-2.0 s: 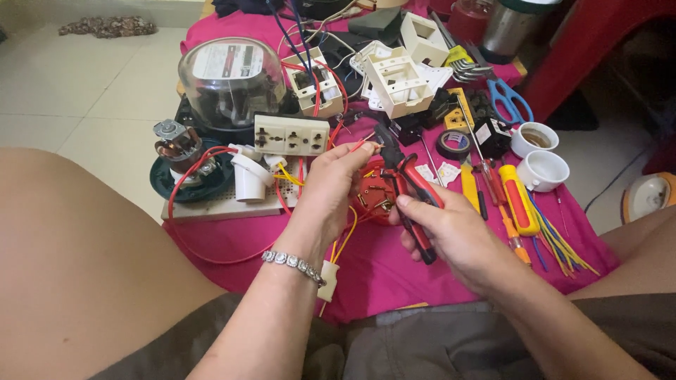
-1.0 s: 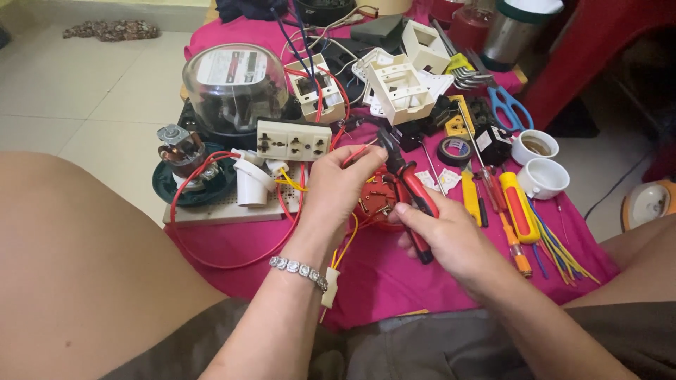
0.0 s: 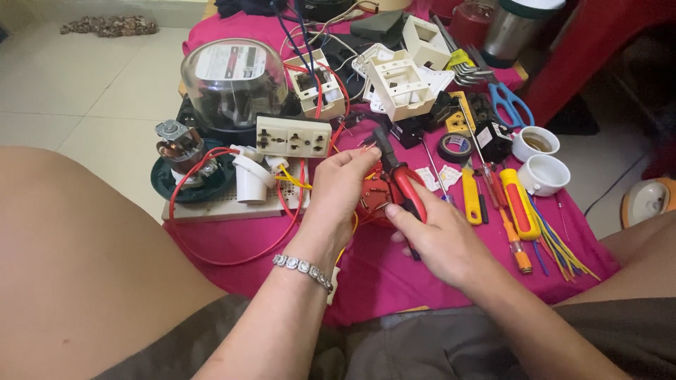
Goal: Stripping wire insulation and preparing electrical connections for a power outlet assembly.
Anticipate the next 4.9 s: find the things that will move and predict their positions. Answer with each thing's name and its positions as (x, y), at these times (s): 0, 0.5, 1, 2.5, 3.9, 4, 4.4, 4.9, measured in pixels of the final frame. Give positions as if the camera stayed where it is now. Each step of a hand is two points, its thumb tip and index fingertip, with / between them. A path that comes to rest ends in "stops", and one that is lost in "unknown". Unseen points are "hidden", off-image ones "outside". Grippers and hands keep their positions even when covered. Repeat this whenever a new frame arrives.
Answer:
red and black pliers: (404, 185) (403, 186) (399, 186) (408, 189) (425, 192) (426, 189) (421, 192) (412, 195)
pair of thin red wires: (365, 149) (366, 151) (363, 150) (377, 164) (364, 153) (364, 152) (371, 141) (371, 135)
left hand: (379, 153)/(379, 154) (377, 152)/(367, 166) (378, 154)/(365, 166) (389, 169)/(387, 173) (377, 157)/(380, 148) (380, 157)/(382, 147) (368, 144)/(385, 142) (367, 140)/(374, 142)
right hand: (389, 212)/(399, 186) (395, 211)/(390, 214) (391, 214)/(397, 187) (395, 214)/(398, 219) (424, 183)/(383, 177) (426, 179)/(386, 173) (414, 202)/(398, 190) (402, 209)/(390, 207)

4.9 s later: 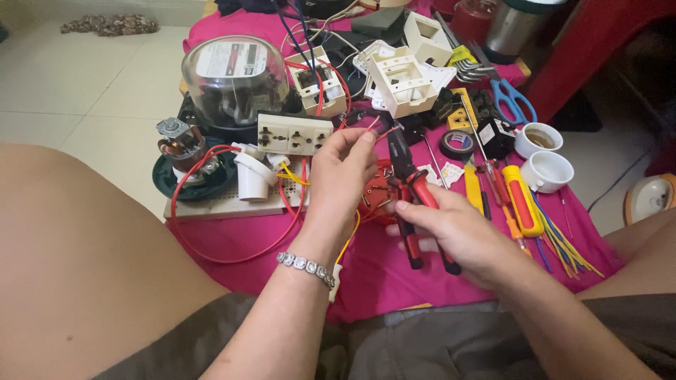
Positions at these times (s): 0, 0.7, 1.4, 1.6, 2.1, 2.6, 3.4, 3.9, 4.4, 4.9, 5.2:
red and black pliers: (414, 192) (447, 193) (452, 246) stops
pair of thin red wires: (372, 131) (363, 134) (364, 138) (365, 143) (389, 153) (387, 147) stops
left hand: (368, 137)/(375, 138) (374, 141)/(369, 133) (371, 142)/(369, 139) (374, 145)/(374, 142) (386, 155)/(390, 162) (393, 151)/(393, 149) (392, 154)/(392, 154) (386, 150)/(387, 152) (394, 156)/(395, 155) (387, 150)/(388, 151) (388, 153)/(389, 154)
right hand: (404, 206)/(392, 204) (448, 216)/(462, 188) (396, 148)/(396, 114) (392, 151)/(395, 129) (408, 153)/(408, 160) (415, 155)/(404, 163) (410, 162)/(405, 168) (406, 161)/(400, 161) (411, 161)/(412, 165) (406, 162)/(404, 155) (410, 163)/(402, 169)

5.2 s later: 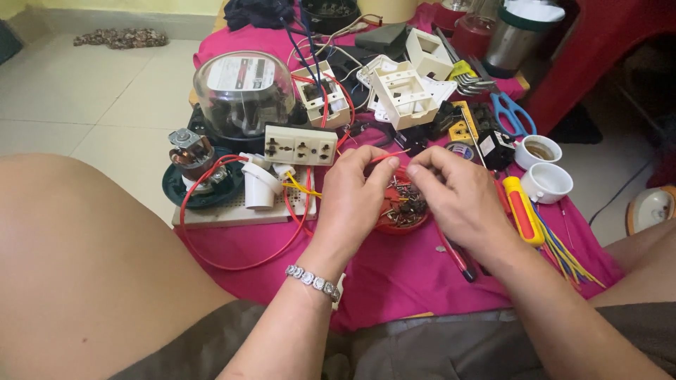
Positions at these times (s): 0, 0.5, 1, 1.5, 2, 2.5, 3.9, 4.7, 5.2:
red and black pliers: (454, 251) (454, 251) (454, 251) (454, 251) (454, 251) (454, 251) (454, 251) (459, 211) (423, 188)
pair of thin red wires: (387, 157) (388, 157) (390, 159) (388, 156) (393, 160) (382, 155) (393, 149) (364, 137) (362, 142)
left hand: (393, 164)/(394, 164) (396, 164)/(397, 163) (398, 166)/(397, 167) (393, 162)/(395, 162) (399, 167)/(400, 170) (390, 160)/(390, 162) (387, 156)/(397, 149) (355, 142)/(367, 136) (373, 151)/(377, 147)
right hand: (414, 172)/(406, 178) (413, 165)/(402, 179) (413, 171)/(409, 181) (419, 158)/(406, 178) (412, 171)/(412, 183) (435, 154)/(426, 171) (436, 167)/(435, 156) (467, 226)/(459, 217) (445, 196)/(418, 187)

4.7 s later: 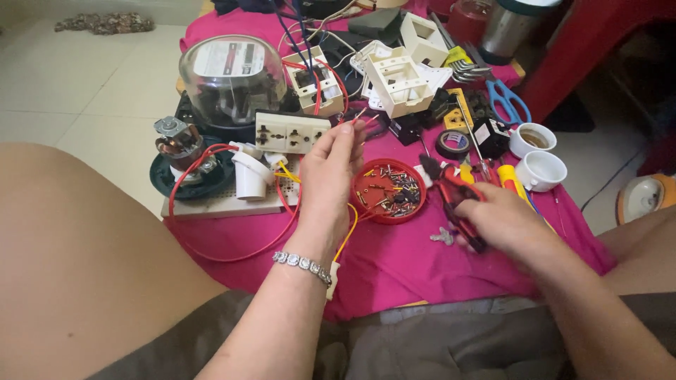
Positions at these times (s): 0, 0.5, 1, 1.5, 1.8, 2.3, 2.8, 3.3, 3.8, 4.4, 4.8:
red and black pliers: (453, 197) (417, 171) (409, 184) stops
pair of thin red wires: (357, 122) (355, 128) (355, 131) (358, 134) (361, 137) (367, 140) stops
left hand: (348, 128)/(360, 122) (367, 136)/(370, 133) (369, 135)/(370, 135) (369, 135)/(374, 139) (375, 139)/(376, 140) (384, 146)/(381, 144) (387, 149)/(384, 144) (382, 144)/(383, 144) (385, 146)/(387, 140) stops
right hand: (461, 214)/(453, 205) (439, 182)/(412, 174) (418, 214)/(405, 192) (407, 212)/(396, 180) (406, 214)/(396, 184) (406, 209)/(402, 176) (411, 211)/(409, 190) (409, 210)/(408, 184) (405, 213)/(406, 188) (410, 219)/(410, 180) (396, 219)/(398, 210)

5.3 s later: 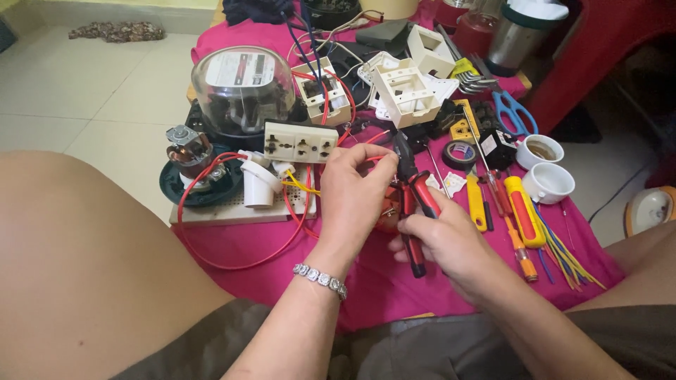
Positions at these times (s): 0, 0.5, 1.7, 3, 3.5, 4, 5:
red and black pliers: (414, 193) (412, 193) (410, 193) (436, 210) (441, 219) stops
pair of thin red wires: (373, 155) (370, 157) (367, 154) (374, 131) (389, 144) (396, 163) (376, 150)
left hand: (393, 164)/(393, 159) (390, 167)/(390, 162) (386, 163)/(387, 159) (376, 142)/(390, 150) (390, 157)/(402, 169) (395, 168)/(401, 171) (378, 165)/(384, 170)
right hand: (401, 225)/(401, 210) (396, 198)/(395, 206) (395, 203)/(395, 210) (428, 227)/(454, 198) (416, 152)/(407, 144) (441, 147)/(431, 167) (468, 165)/(468, 175)

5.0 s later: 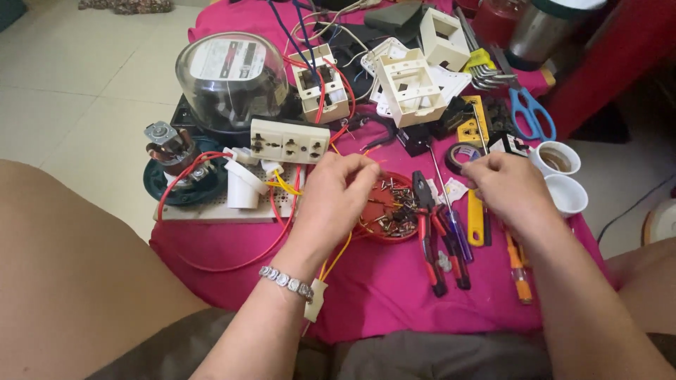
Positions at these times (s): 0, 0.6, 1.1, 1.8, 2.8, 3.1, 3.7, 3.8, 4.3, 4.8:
red and black pliers: (434, 227) (466, 217) (461, 262) stops
pair of thin red wires: (370, 155) (351, 140) (341, 135) (349, 140) (390, 179) (409, 161) (375, 156) (368, 155) (354, 157) (359, 158)
left hand: (372, 172)/(379, 176) (350, 140)/(354, 150) (338, 136)/(346, 147) (390, 160)/(362, 140) (395, 194)/(383, 215) (402, 235)/(398, 234) (381, 161)/(380, 157) (370, 157)/(370, 154) (346, 161)/(354, 159) (353, 163)/(358, 164)
right hand: (468, 169)/(469, 179) (451, 188)/(462, 176) (375, 207)/(368, 200) (362, 217)/(365, 206) (399, 187)/(396, 175) (413, 162)/(412, 153) (384, 169)/(384, 156) (408, 171)/(407, 157) (461, 200)/(475, 198) (463, 189)/(469, 202)

